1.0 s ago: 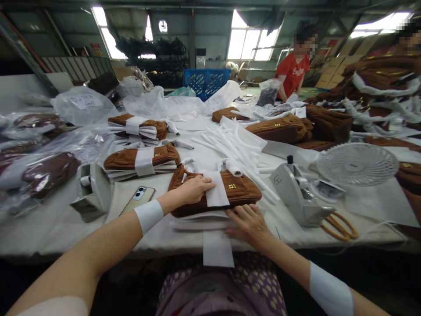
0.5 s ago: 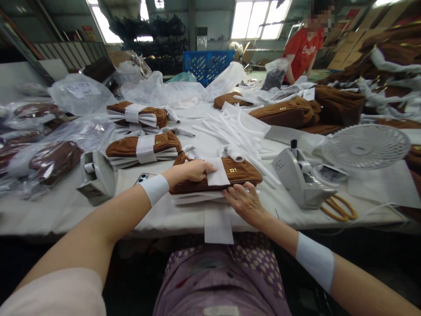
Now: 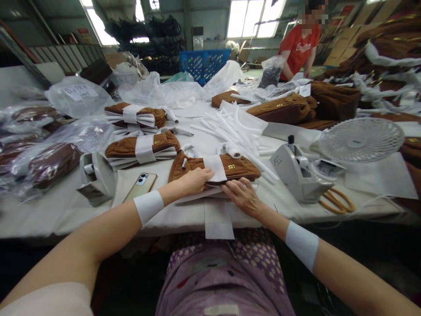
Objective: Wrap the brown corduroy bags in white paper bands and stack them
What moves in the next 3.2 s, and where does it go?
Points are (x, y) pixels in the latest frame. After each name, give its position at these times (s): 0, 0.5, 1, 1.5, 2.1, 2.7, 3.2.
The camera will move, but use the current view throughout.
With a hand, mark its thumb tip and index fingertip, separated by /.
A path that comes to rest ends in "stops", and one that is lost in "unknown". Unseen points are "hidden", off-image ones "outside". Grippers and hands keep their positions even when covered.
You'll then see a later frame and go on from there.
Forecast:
left hand: (207, 186)/(214, 178) (198, 184)/(214, 172) (199, 185)/(212, 172) (204, 188)/(215, 176) (206, 190)/(215, 177) stops
right hand: (229, 190)/(222, 188) (225, 194)/(222, 192) (223, 191)/(219, 189) (224, 191)/(221, 189) (230, 194)/(222, 191) (235, 183)/(233, 182) (235, 185)/(233, 183)

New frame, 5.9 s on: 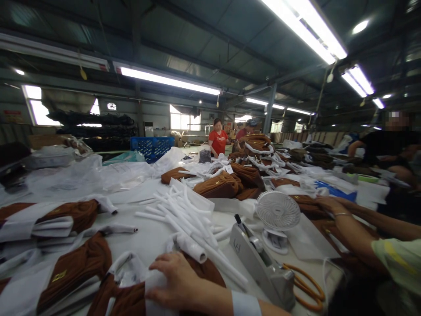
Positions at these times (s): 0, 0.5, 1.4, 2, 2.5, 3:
brown corduroy bag: (158, 291) outside outside outside outside outside
white paper band: (158, 291) (156, 311) outside outside outside outside
right hand: (153, 294)/(153, 274) outside/(157, 312) outside outside outside outside

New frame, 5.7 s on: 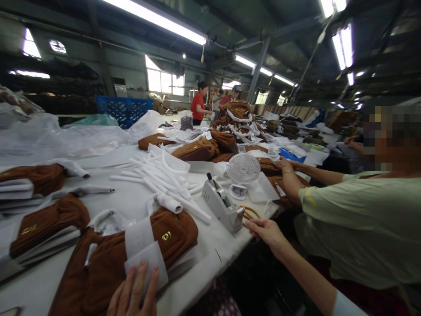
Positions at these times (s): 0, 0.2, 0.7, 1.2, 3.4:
piece of clear tape: (243, 220) (242, 214) (244, 223) (170, 247) hidden
left hand: (152, 287)/(156, 268) (157, 292)/(156, 268) (152, 295)/(156, 268) (147, 284)/(154, 260) (149, 229)/(153, 224)
right hand: (244, 220)/(245, 223) (242, 217)/(242, 220) (247, 227)/(245, 227) (172, 248)/(175, 254) (147, 268)/(137, 228)

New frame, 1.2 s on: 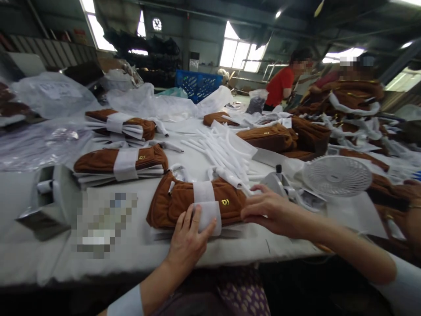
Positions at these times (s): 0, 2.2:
left hand: (205, 233)/(216, 219) (215, 194)/(212, 192)
right hand: (245, 218)/(244, 225) (211, 221)/(206, 188)

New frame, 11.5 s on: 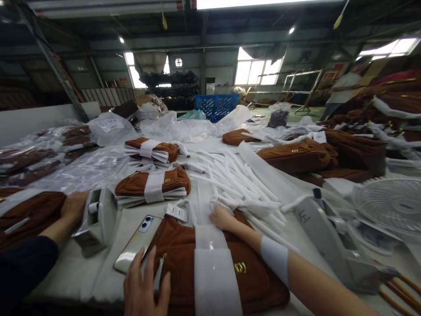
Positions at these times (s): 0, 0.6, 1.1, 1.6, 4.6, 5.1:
brown corduroy bag: (212, 268) (221, 257) (228, 250) (230, 246) (154, 158) (154, 165)
white paper band: (214, 270) (223, 259) (228, 252) (231, 248) (152, 159) (152, 165)
white paper band: (205, 200) (228, 204) (241, 189) (232, 185) (235, 196) (235, 196)
right hand: (210, 213)/(214, 217) (212, 212)/(215, 207) (224, 201)/(228, 199) (233, 195)/(238, 201) unknown

